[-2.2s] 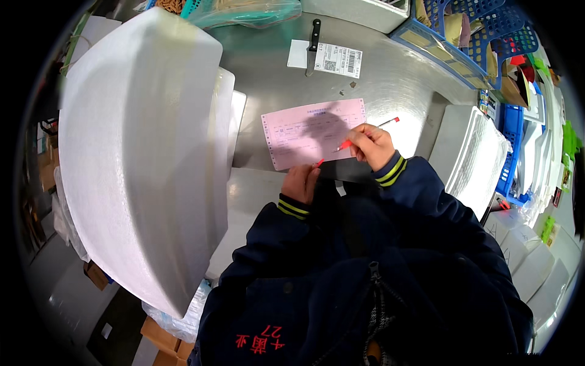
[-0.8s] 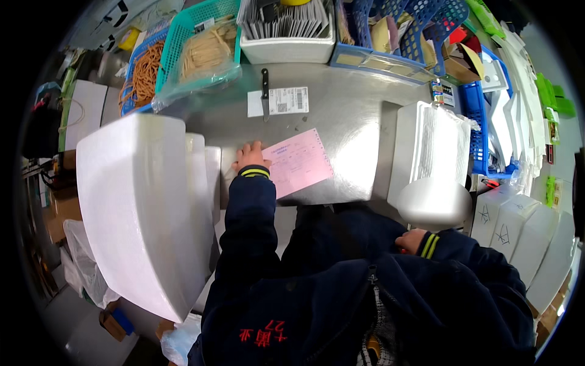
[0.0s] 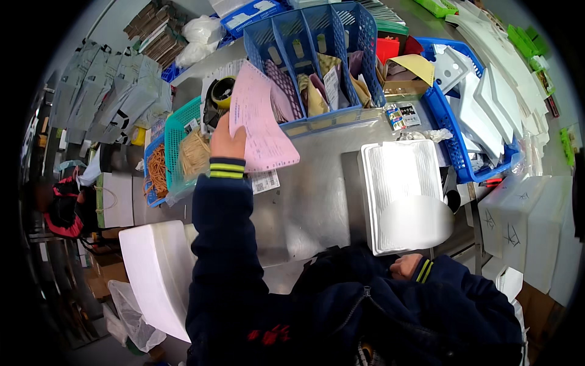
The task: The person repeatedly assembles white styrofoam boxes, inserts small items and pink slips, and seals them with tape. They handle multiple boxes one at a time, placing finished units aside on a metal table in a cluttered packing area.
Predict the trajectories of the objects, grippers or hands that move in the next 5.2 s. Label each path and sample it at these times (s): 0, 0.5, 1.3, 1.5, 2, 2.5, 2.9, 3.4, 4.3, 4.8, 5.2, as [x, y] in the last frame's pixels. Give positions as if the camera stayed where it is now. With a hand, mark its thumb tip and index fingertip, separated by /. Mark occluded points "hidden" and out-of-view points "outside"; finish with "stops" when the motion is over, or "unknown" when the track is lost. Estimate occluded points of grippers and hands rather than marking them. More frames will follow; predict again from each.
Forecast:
pink paper slip: [259, 121] [282, 86] [283, 100] stops
white shipping label: [263, 181] [263, 181] [263, 181] [263, 181] [267, 178] [299, 185] [381, 205] [277, 210] [352, 163] [411, 118] [404, 111]
white styrofoam box: [402, 196] [402, 196] [402, 196] [402, 196] [402, 196] [402, 196] [401, 196] [303, 199] stops
left hand: [241, 128]/[234, 113] [270, 77]/[260, 63] [253, 191]/[250, 187] [250, 178]/[241, 172] [262, 184]/[255, 164] [295, 187]/[300, 179] [374, 204]/[372, 199] [274, 212]/[277, 206] [328, 182]/[331, 177] [321, 202]/[324, 199] [248, 211]/[238, 207]
right hand: [392, 275]/[395, 273] [403, 283]/[405, 280] [396, 279]/[399, 276] [392, 277]/[390, 272] [375, 272]/[372, 264] [443, 207]/[448, 197] [436, 189]/[431, 193] [339, 191]/[346, 184] [367, 183]/[363, 182] [398, 126]/[388, 128] [356, 190]/[351, 187]

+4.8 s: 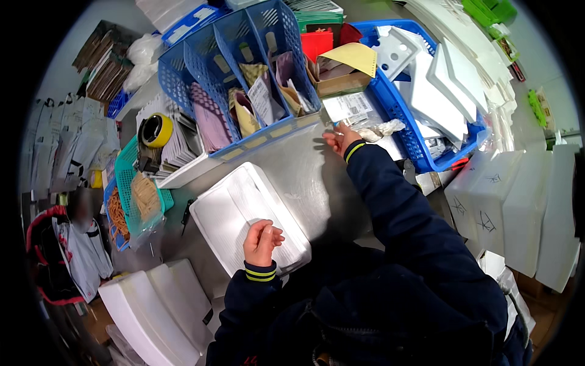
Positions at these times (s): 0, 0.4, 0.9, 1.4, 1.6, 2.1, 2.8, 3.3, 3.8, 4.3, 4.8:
white styrofoam lid: hidden hidden hidden hidden hidden hidden hidden hidden hidden [258, 215] [246, 230]
left hand: [267, 229]/[270, 224] [203, 244]/[194, 241] [250, 238]/[233, 221] [279, 244]/[266, 220] [282, 251]/[269, 225] [291, 253]/[276, 234] [301, 244]/[288, 239] [297, 252]/[288, 250] [293, 262]/[288, 258] [239, 249]/[234, 231] [216, 253]/[207, 239]
right hand: [342, 124]/[333, 128] [304, 204]/[300, 201] [290, 241]/[284, 221] [248, 215]/[240, 194] [249, 208]/[242, 189] [263, 194]/[253, 174] [284, 175]/[280, 162] [293, 177]/[294, 171] [380, 127]/[377, 131] [288, 269]/[286, 256] [298, 264]/[302, 244]

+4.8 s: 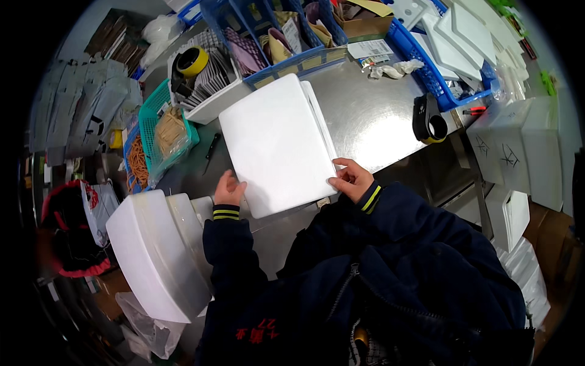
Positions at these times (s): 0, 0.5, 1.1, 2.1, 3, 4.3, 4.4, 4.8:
white styrofoam box: [288, 149] [288, 149] [288, 149] [288, 149] [288, 149] [288, 149] [288, 149] [269, 153]
white styrofoam lid: [278, 145] [297, 139] [299, 142] [304, 149] [304, 149] [304, 149] [304, 149] [274, 153]
black tape dispenser with yellow tape: [430, 120] [430, 120] [430, 120] [374, 118] [330, 117] [351, 224] [348, 225] [343, 225]
left hand: [242, 182]/[232, 170] [304, 85]/[289, 78] [296, 82]/[287, 89] [305, 78]/[295, 87] [306, 85]/[300, 86] [331, 158]/[337, 151] [323, 131]/[323, 130] [246, 83]/[233, 91]
right hand: [331, 181]/[334, 163] [337, 185]/[341, 166] [318, 183]/[330, 159] [392, 101]/[382, 102] [354, 106]/[344, 110] [364, 223]/[355, 217] [363, 224]/[355, 218] [362, 225]/[351, 223]

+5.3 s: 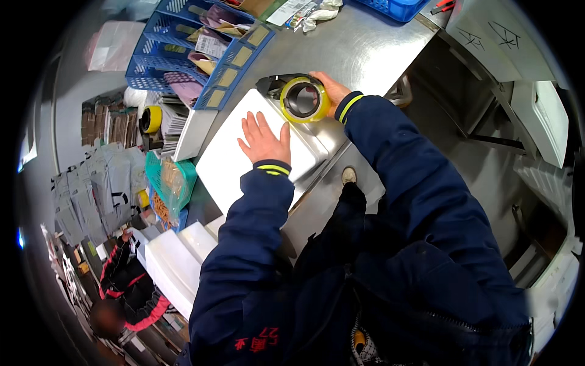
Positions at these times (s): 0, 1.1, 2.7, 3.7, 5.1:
white styrofoam lid: [257, 158] [269, 159] stops
black tape dispenser with yellow tape: [298, 96] [354, 192] [284, 103] [357, 215] [377, 192]
left hand: [285, 126]/[259, 113] [297, 120]/[300, 109] [286, 142]/[274, 132] [291, 134]/[302, 121] [280, 106]/[276, 88]
right hand: [311, 69]/[309, 80] [376, 185]/[359, 183] [297, 80]/[291, 88] [373, 208]/[364, 207] [390, 173]/[380, 179]

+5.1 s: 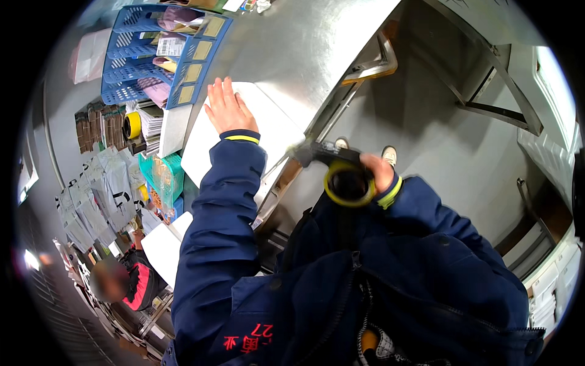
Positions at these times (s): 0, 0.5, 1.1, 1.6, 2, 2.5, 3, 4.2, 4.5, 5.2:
white styrofoam box: [245, 146] [245, 146] [245, 146] [233, 143] [244, 139] [386, 155] hidden hidden hidden hidden
white styrofoam lid: [243, 145] [243, 145] [243, 145] [228, 144] [242, 140] [395, 162] hidden hidden hidden hidden
black tape dispenser with yellow tape: [342, 174] [305, 181] [292, 62] stops
white styrofoam box: hidden hidden [549, 91] [549, 91] [549, 91] [549, 91] [549, 91] [549, 91] [540, 86] [532, 129]
left hand: [237, 94]/[229, 78] [253, 89]/[252, 82] [302, 150]/[264, 125] [262, 153]/[243, 129] [190, 140]/[197, 140] [231, 153]/[222, 133] unknown
right hand: [360, 151]/[350, 158] [305, 179]/[314, 168] [293, 100]/[301, 83] [237, 85]/[244, 66] [279, 149]/[299, 121] [477, 213]/[492, 174] unknown

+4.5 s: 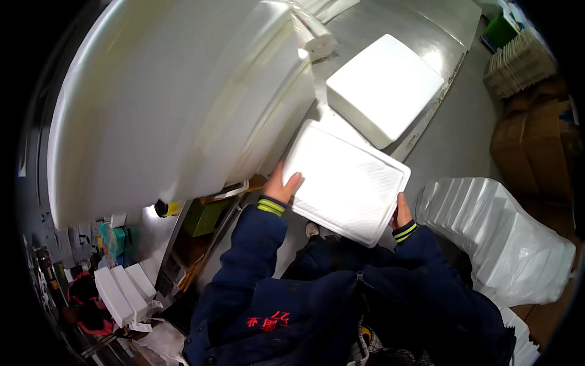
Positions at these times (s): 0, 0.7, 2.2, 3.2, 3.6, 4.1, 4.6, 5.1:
white styrofoam box: [345, 183] [293, 236] [149, 245] [142, 243] [137, 251] stops
white styrofoam box: hidden [112, 114] [133, 84] [132, 139] [132, 220] [158, 201] [164, 198] [143, 209]
left hand: [298, 174]/[284, 162] [242, 250]/[235, 239] [119, 254]/[120, 251] [165, 241]/[161, 234] [160, 249]/[160, 240] [161, 258]/[161, 252] [158, 258]/[153, 251] [145, 264]/[148, 265]
right hand: [402, 191]/[390, 189] [362, 220]/[350, 216] [158, 80]/[177, 82] [163, 140]/[166, 141] [163, 225]/[170, 220] [185, 214]/[190, 212] [186, 207]/[191, 208] [152, 251]/[155, 237]

